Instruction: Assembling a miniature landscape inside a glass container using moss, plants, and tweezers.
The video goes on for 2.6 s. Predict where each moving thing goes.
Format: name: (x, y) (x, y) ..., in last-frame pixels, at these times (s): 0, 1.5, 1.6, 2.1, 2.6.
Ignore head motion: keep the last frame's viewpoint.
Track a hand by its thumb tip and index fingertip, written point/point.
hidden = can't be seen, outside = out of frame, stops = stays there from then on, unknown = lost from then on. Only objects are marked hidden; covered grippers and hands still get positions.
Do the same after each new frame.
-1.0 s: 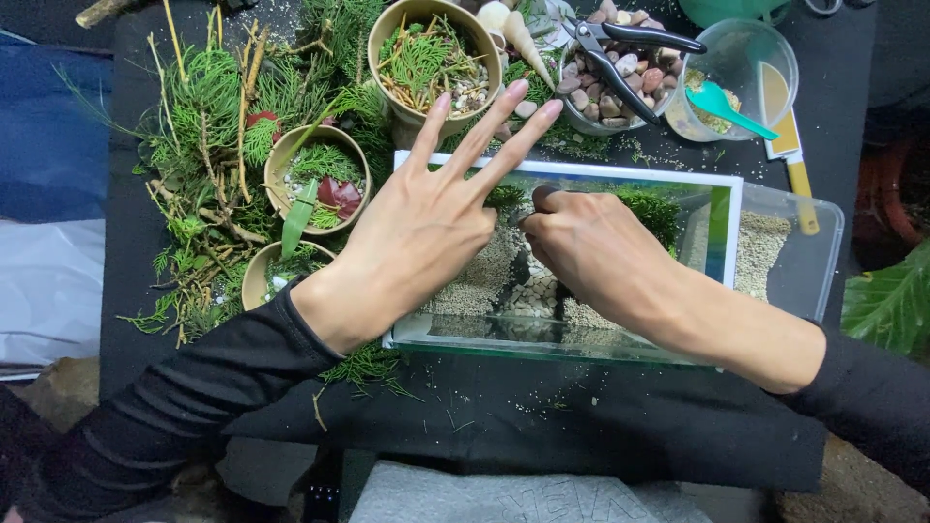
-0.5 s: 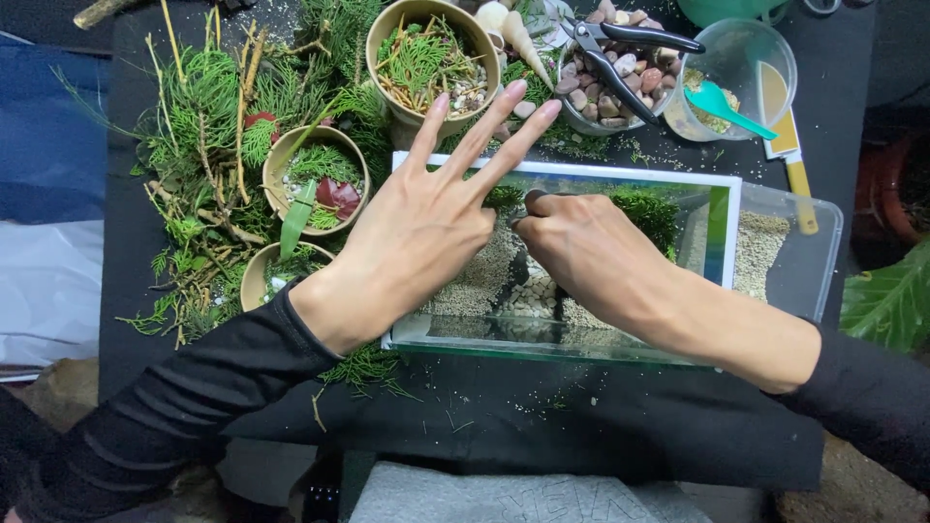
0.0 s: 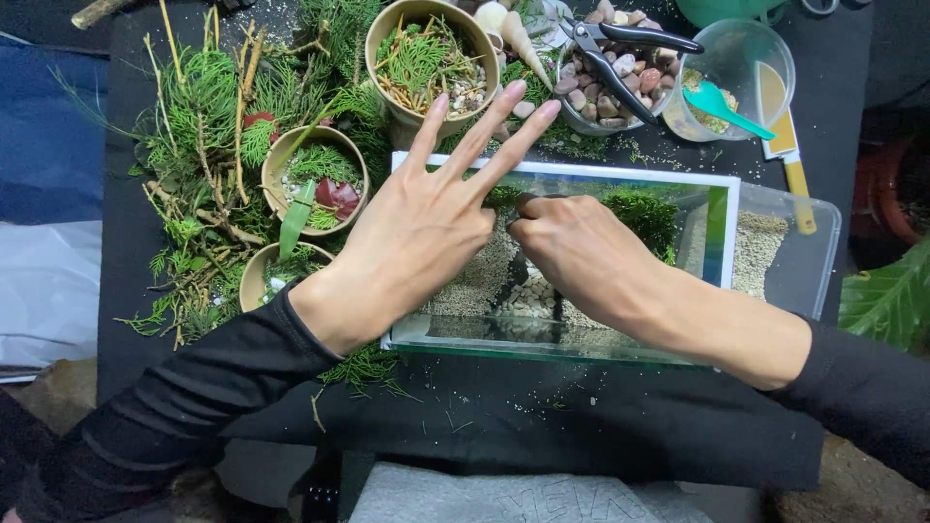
dark metal tweezers: (525, 205) (755, 284) (758, 279) (698, 196) (599, 199)
left hand: (437, 207)/(433, 230) (408, 219)/(387, 190) (391, 208)/(359, 188) (303, 226)/(291, 207) (268, 291)/(257, 264)
right hand: (548, 229)/(540, 248) (757, 291)/(762, 263) (754, 273)/(764, 252) (699, 216)/(703, 181) (612, 223)/(592, 186)

